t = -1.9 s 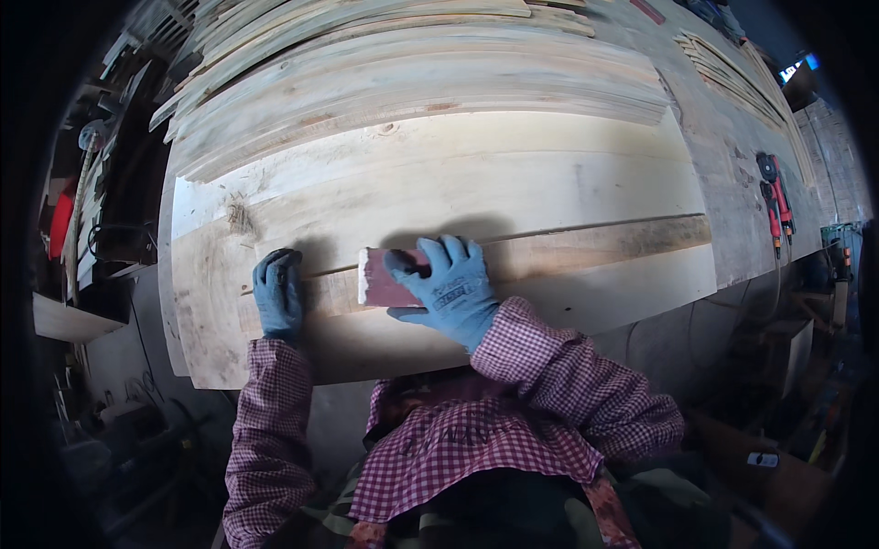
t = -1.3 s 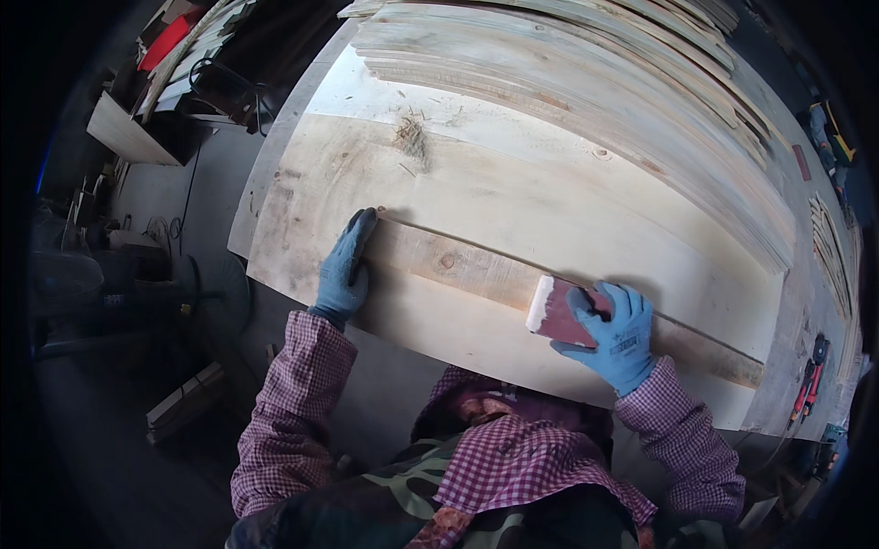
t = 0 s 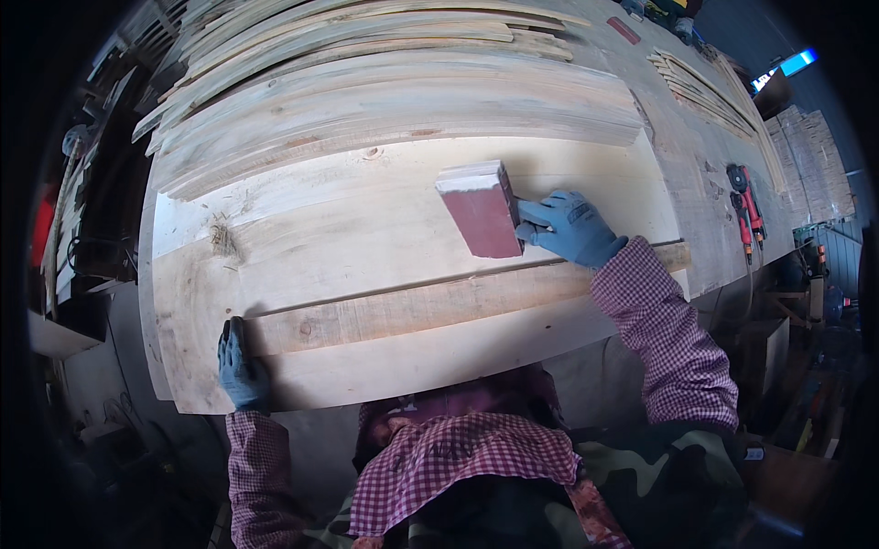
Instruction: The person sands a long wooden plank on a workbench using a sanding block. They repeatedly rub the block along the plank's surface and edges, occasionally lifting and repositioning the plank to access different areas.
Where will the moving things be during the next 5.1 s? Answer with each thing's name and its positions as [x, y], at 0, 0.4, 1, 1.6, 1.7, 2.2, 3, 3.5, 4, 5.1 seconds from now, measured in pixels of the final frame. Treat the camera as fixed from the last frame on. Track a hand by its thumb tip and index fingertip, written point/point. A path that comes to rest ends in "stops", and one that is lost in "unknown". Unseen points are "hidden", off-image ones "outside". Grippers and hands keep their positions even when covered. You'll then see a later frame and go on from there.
maroon sanding block: [481, 210] [452, 179] [452, 179] [452, 194] [457, 195] [620, 224] [328, 210] [285, 219] [349, 278] [653, 227]
long wooden plank: [446, 302] [458, 297] [448, 303] [451, 304] [456, 312] [463, 353] [431, 362] [412, 363] [422, 366] [456, 299]
left hand: [243, 361]/[234, 320] [246, 344]/[248, 302] [386, 298]/[374, 266] [421, 339]/[396, 283] [422, 347]/[398, 293] [426, 389]/[403, 336] [411, 391]/[385, 341] [412, 389]/[387, 340] [415, 387]/[395, 339] [374, 321]/[349, 301]
right hand: [507, 248]/[504, 222] [484, 240]/[481, 223] [414, 262]/[433, 256] [484, 206]/[441, 165] [489, 202]/[461, 160] [604, 230]/[641, 224] [315, 224]/[366, 163] [283, 236]/[328, 173] [379, 280]/[324, 244] [645, 238]/[670, 212]

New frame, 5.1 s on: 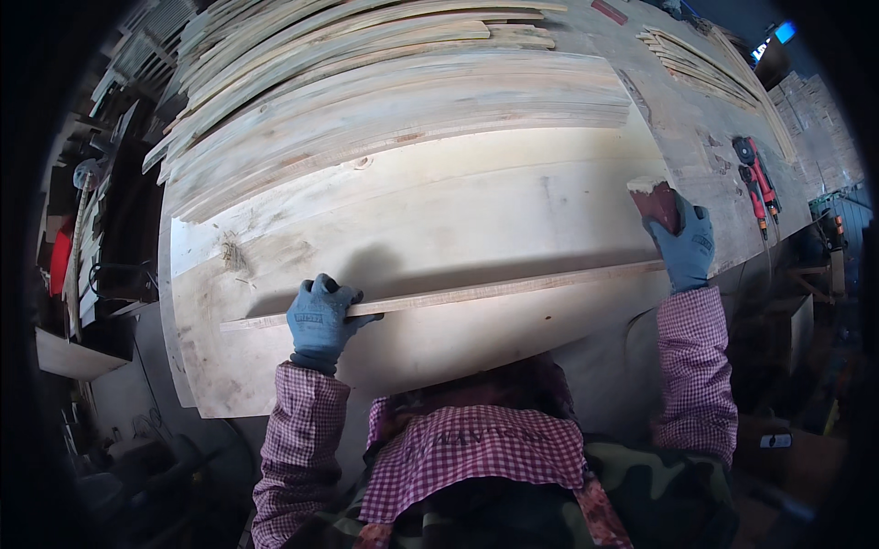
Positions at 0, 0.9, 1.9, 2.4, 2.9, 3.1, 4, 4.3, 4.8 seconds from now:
maroon sanding block: [658, 209] [424, 273] [604, 220] [395, 273] [576, 235] [392, 298] [557, 211] [575, 206] [466, 247]
long wooden plank: [460, 295] [461, 276] [482, 269] [498, 266] [494, 273] [502, 271] [467, 262] [466, 257] [504, 249]
left hand: [381, 321]/[356, 303] [388, 311]/[365, 256] [380, 309]/[351, 280] [374, 307]/[347, 285] [377, 310]/[352, 292] [345, 318]/[324, 299] [373, 310]/[347, 278] [373, 308]/[351, 270] [370, 305]/[364, 242]
right hand: [650, 220]/[674, 191] [431, 306]/[419, 260] [581, 243]/[602, 205] [384, 310]/[386, 258] [558, 256]/[583, 220] [384, 329]/[380, 277] [536, 230]/[562, 195] [550, 227]/[575, 192] [457, 267]/[467, 222]

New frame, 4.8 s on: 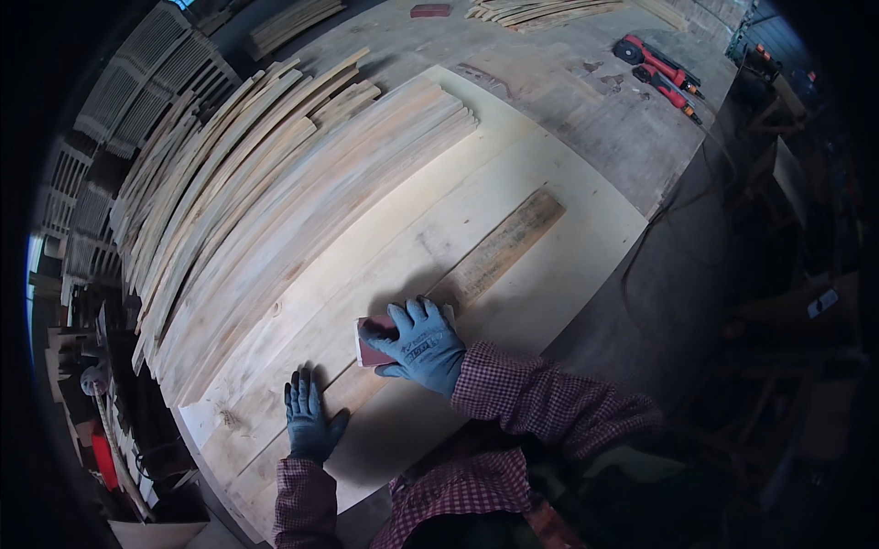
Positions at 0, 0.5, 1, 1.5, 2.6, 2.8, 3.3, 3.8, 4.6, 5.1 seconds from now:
maroon sanding block: [385, 339] [516, 197] [535, 178] [417, 308] [473, 226] [367, 348] [456, 255] [545, 182] [526, 165] [506, 180]
long wooden plank: [433, 310] [411, 345] [413, 337] [401, 351] [409, 346] [428, 320] [403, 347] [407, 342] [418, 336] [418, 335]
right hand: [387, 359]/[373, 318] [495, 221]/[514, 184] [513, 199]/[531, 168] [421, 332]/[406, 290] [464, 252]/[467, 208] [376, 370]/[352, 334] [450, 280]/[449, 237] [526, 206]/[540, 169] [504, 191]/[524, 159] [488, 207]/[498, 170]

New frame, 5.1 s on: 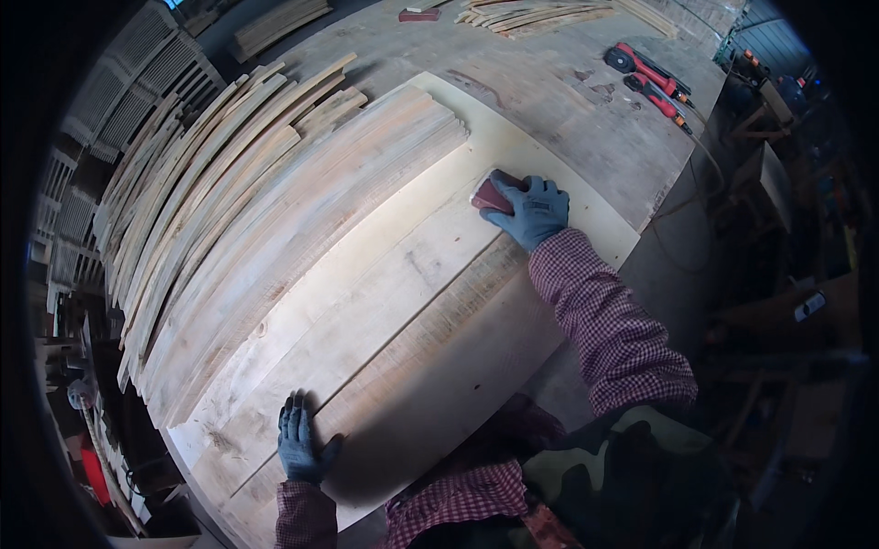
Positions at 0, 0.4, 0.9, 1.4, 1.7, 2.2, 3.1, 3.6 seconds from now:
maroon sanding block: [500, 194] [474, 268] [507, 266] [515, 259] [503, 272] [496, 262] [541, 181] [458, 273]
left hand: [341, 438]/[305, 398] [341, 439]/[306, 401] [341, 436]/[306, 397] [343, 435]/[308, 397] [344, 434]/[308, 396] [345, 434]/[311, 395] [348, 435]/[313, 407] [353, 435]/[328, 418]
right hand: [481, 221]/[492, 182] [473, 288]/[470, 242] [499, 282]/[516, 241] [503, 283]/[519, 239] [493, 290]/[510, 243] [492, 282]/[501, 236] [529, 186]/[545, 165] [456, 300]/[463, 246]

